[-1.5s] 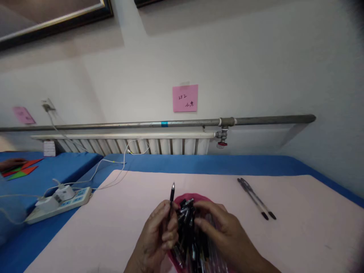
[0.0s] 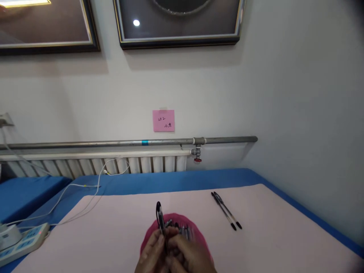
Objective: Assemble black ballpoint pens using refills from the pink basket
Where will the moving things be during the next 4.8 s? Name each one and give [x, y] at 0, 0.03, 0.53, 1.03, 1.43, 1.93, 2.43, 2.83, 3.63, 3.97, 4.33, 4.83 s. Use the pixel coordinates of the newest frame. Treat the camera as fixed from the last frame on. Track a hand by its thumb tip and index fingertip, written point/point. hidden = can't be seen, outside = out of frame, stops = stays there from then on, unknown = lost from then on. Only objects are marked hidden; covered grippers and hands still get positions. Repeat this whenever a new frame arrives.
black ballpoint pen: [162, 226] [163, 226] [236, 200] [230, 207] [229, 207] [229, 208] [229, 208] [230, 209] [224, 203] [224, 203] [224, 202] [228, 208]
black ballpoint pen: [224, 212] [224, 212] [224, 212] [224, 212] [224, 212] [224, 211] [224, 211] [222, 211] [217, 203] [218, 203] [218, 203] [223, 210]
black ballpoint pen: [228, 211] [228, 211] [228, 211] [228, 211] [228, 211] [227, 210] [226, 210] [227, 210] [221, 202] [221, 203] [221, 202] [226, 209]
black pen cap: [159, 211] [160, 210] [229, 189] [223, 198] [222, 197] stops
right hand: [168, 261]/[163, 254] [168, 262]/[162, 254] [243, 208]/[236, 208] [237, 211]/[232, 214] [235, 209]/[229, 212] [235, 210]/[229, 211] [235, 210]/[228, 211] [238, 209]/[229, 209] [223, 213]/[217, 210] [223, 213]/[218, 210] [229, 209]/[223, 204] [238, 214]/[233, 220]

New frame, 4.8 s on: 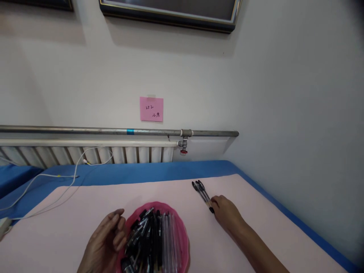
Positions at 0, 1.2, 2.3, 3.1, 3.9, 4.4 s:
thin black ink refill: hidden hidden hidden [135, 213] [122, 208] [123, 208]
left hand: [121, 214]/[121, 213] [116, 210]/[118, 210] [141, 239]/[147, 234] [139, 222]/[139, 217] [128, 207]/[125, 208] [128, 208]/[125, 209]
right hand: [215, 199]/[210, 205] [219, 197]/[216, 201] [174, 231]/[167, 228] [168, 226]/[162, 225] unknown

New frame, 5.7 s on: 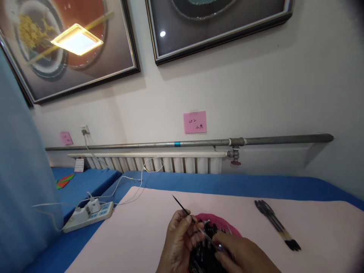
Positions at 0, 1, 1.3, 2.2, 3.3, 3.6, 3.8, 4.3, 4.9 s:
thin black ink refill: [187, 213] [191, 215] [200, 217] [199, 225] [192, 219] stops
clear pen barrel: [218, 246] [218, 247] [208, 232] [200, 227] [192, 220] stops
left hand: [192, 214]/[189, 213] [196, 217]/[193, 217] [206, 225]/[207, 226] [204, 229]/[204, 230] [196, 222]/[195, 222] [196, 220]/[195, 219] [196, 221]/[195, 218] [200, 221]/[200, 222] [200, 221]/[200, 220]
right hand: [220, 251]/[215, 256] [220, 253]/[213, 256] [215, 245]/[210, 246] [224, 233]/[221, 240] outside unknown

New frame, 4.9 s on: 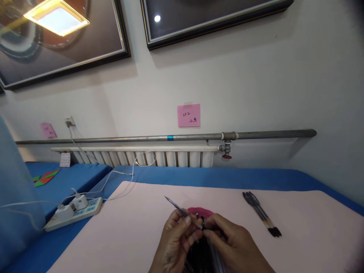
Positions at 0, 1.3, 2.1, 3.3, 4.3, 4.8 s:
thin black ink refill: [183, 212] [181, 211] [182, 212] [171, 211] [171, 214] [200, 233]
clear pen barrel: [185, 213] [182, 212] [183, 213] [171, 212] [171, 216] [200, 233]
small black end plug: [204, 227] [200, 225] [199, 228] [177, 234] hidden hidden
left hand: [190, 215]/[190, 214] [191, 215]/[189, 215] [191, 215]/[188, 216] [176, 212]/[176, 207] [173, 206]/[176, 204] [203, 230]/[206, 233]
right hand: [206, 229]/[206, 234] [203, 230]/[200, 237] [203, 232]/[199, 235] [206, 224]/[203, 230] [213, 254]/[206, 258] [222, 206]/[223, 205]

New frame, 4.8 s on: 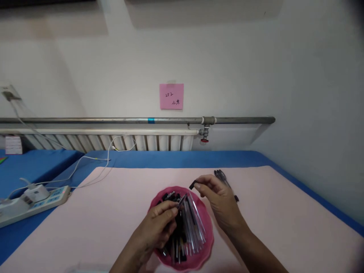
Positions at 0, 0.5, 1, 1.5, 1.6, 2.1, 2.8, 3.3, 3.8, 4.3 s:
thin black ink refill: [176, 208] [178, 207] [177, 210] [172, 213] [170, 208] [147, 198] [149, 199] [151, 200] [152, 201] [166, 208]
clear pen barrel: [176, 208] [178, 207] [177, 210] [172, 213] [170, 208] [147, 200] [149, 201] [151, 202] [152, 202] [166, 208]
black pen grip sleeve: [192, 185] [190, 190] [185, 194] [179, 197] [175, 194] [150, 181] [152, 181] [154, 182] [154, 183] [171, 195]
left hand: [178, 205]/[181, 207] [180, 205]/[183, 208] [181, 204]/[182, 210] [173, 198]/[175, 209] [170, 195]/[172, 205] [151, 185]/[151, 184] [152, 186]/[152, 189] [153, 187]/[154, 189] [154, 187]/[154, 190] [168, 196]/[169, 199]
right hand: [197, 182]/[198, 181] [193, 186]/[194, 185] [186, 192]/[189, 191] [177, 200]/[178, 193] [180, 196]/[179, 188] [189, 190]/[186, 193] [183, 212]/[177, 215] [181, 208]/[178, 212] [182, 211]/[177, 213] [188, 192]/[184, 191]

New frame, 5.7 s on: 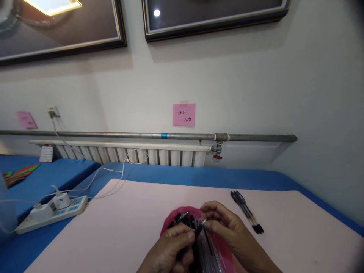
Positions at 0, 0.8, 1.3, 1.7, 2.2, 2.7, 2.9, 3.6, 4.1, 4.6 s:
thin black ink refill: [191, 240] [192, 235] [191, 234] [189, 234] [189, 233] [189, 237] [188, 235] [160, 217] stops
clear pen barrel: [191, 240] [192, 235] [191, 234] [189, 234] [189, 233] [189, 237] [188, 235] [160, 217] stops
black pen grip sleeve: [198, 230] [198, 223] [196, 222] [194, 221] [196, 221] [196, 224] [195, 222] [162, 199] stops
silver pen tip cone: [204, 222] [201, 215] [200, 213] [197, 214] [199, 215] [201, 217] [199, 215] [163, 192] stops
left hand: [194, 229]/[195, 239] [194, 224]/[195, 233] [192, 220]/[190, 230] [190, 221]/[190, 232] [196, 224]/[197, 228] [197, 227]/[199, 224] [194, 226]/[197, 221] [165, 204]/[165, 206] [165, 204]/[168, 210] [164, 204]/[166, 210]
right hand: [206, 221]/[201, 211] [200, 218]/[192, 212] [201, 216]/[191, 205] [200, 214]/[192, 205] [198, 214]/[195, 211] [200, 215]/[199, 218] [201, 212]/[198, 213] [210, 207]/[206, 208] [207, 213]/[203, 218] [205, 214]/[201, 217]

